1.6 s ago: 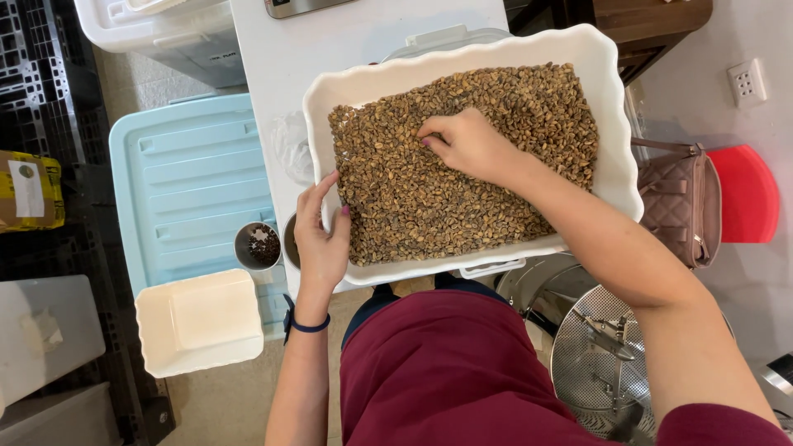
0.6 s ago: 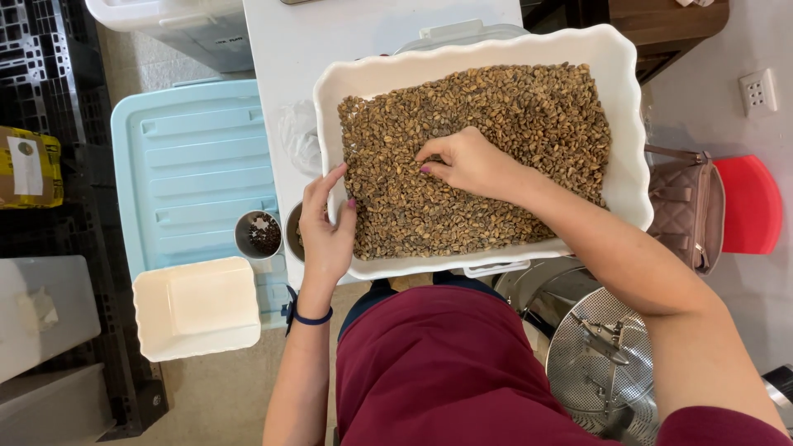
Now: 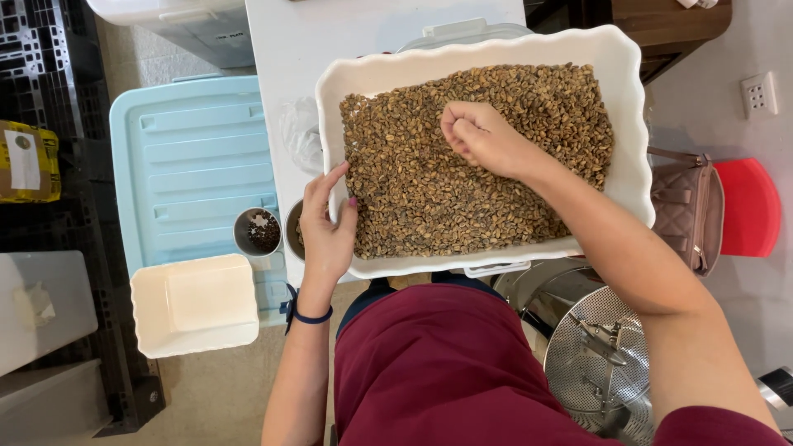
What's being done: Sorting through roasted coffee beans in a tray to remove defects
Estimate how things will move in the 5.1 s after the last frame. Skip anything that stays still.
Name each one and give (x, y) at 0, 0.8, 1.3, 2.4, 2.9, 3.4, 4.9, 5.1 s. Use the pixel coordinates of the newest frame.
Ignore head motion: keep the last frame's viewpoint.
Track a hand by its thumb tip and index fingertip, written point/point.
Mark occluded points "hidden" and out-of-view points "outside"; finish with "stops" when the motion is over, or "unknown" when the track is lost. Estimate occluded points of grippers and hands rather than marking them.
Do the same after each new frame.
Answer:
left hand: (348, 202)/(346, 162) (347, 203)/(346, 163) (347, 204)/(346, 163) (346, 203)/(342, 163) (345, 203)/(341, 165) (348, 205)/(343, 166) (324, 204)/(334, 161) (322, 203)/(333, 160)
right hand: (455, 131)/(446, 144) (439, 157)/(436, 160) (460, 147)/(449, 160) (391, 170)/(378, 168) (391, 170)/(384, 167) (403, 148)/(394, 160) (405, 144)/(395, 162) (363, 178)/(350, 182)

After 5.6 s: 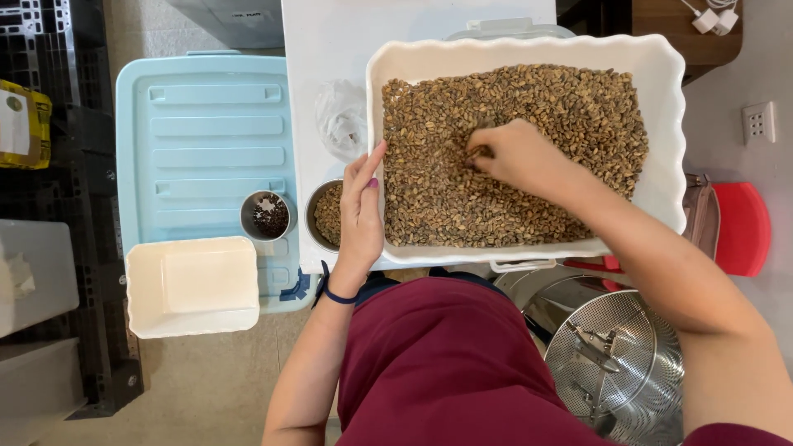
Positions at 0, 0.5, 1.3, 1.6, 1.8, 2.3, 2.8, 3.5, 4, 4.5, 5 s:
right hand: (477, 166)/(464, 160) (479, 167)/(461, 158) (406, 197)/(395, 194) (415, 166)/(407, 183) (403, 182)/(396, 190) (396, 188)/(389, 184) (395, 199)/(391, 178) (498, 168)/(489, 173) (489, 105)/(477, 98) (485, 101)/(487, 112) (498, 177)/(481, 189)

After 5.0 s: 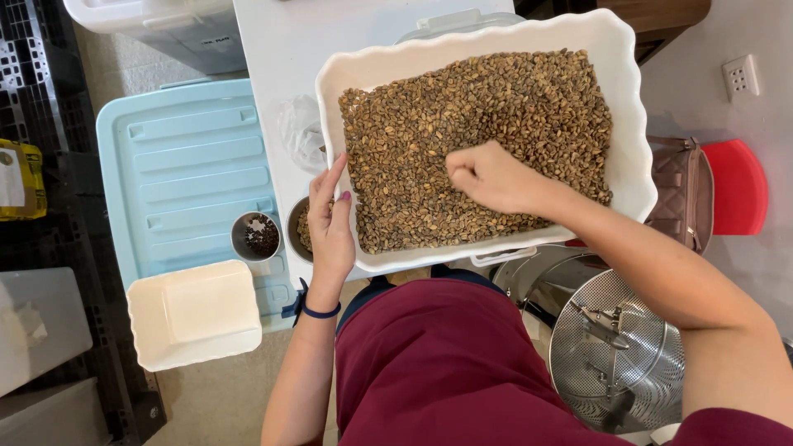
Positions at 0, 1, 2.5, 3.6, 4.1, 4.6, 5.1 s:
right hand: (463, 172)/(449, 186) (447, 185)/(441, 184) (439, 222)/(425, 221) (401, 190)/(390, 195) (397, 192)/(391, 195) (412, 170)/(405, 191) (403, 227)/(387, 231)

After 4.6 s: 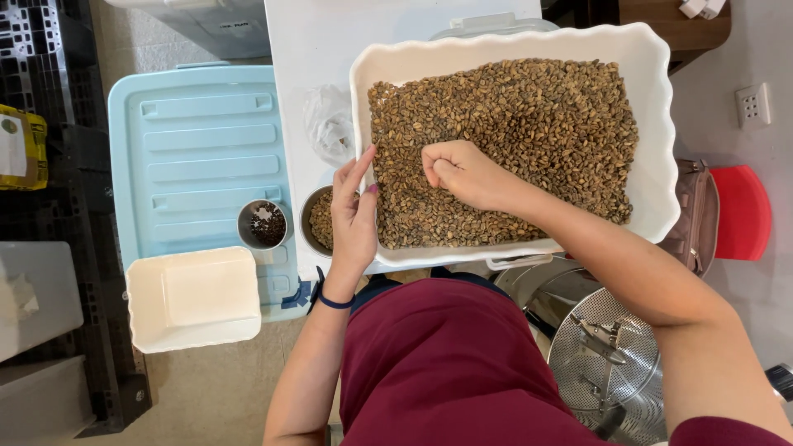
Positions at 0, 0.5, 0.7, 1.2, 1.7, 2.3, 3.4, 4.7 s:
right hand: (440, 167)/(431, 188) (425, 223)/(408, 227) (427, 225)/(410, 222) (427, 221)/(414, 220) (424, 198)/(414, 204) (398, 219)/(387, 231) (500, 136)/(484, 148) (522, 131)/(503, 149)

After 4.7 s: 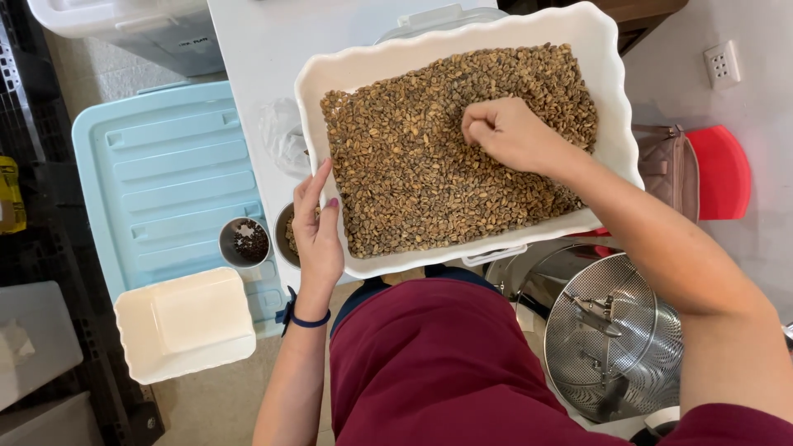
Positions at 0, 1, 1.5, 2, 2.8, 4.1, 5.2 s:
right hand: (478, 127)/(462, 146) (475, 123)/(473, 132) (455, 114)/(436, 119) (434, 126)/(427, 125) (465, 150)/(449, 167) (488, 152)/(467, 174) (468, 175)/(455, 178)

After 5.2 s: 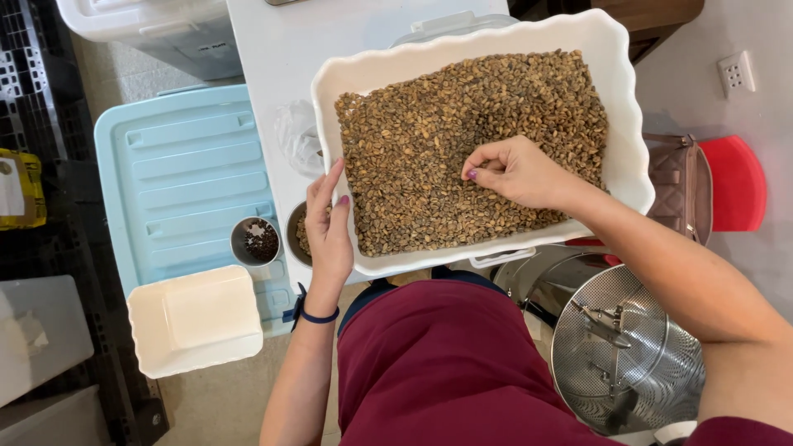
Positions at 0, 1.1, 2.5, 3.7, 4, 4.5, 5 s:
white scalloped tray of coffee beans: (480, 146) (451, 152) (451, 152) (501, 143) (503, 142) (498, 139) (496, 139)
small clear plastic bag: (299, 138) (237, 142) (270, 144) (295, 148) stops
left hand: (341, 201)/(339, 161) (240, 167)/(230, 105) (287, 164)/(259, 118) (345, 217)/(328, 184) (345, 220)/(330, 185) (351, 220)/(328, 184) (352, 218)/(328, 184)
right hand: (477, 177)/(464, 179) (279, 161)/(279, 158) (250, 176)/(274, 185) (407, 181)/(394, 166) (459, 202)/(446, 197) (525, 108)/(514, 107) (515, 105)/(514, 96)

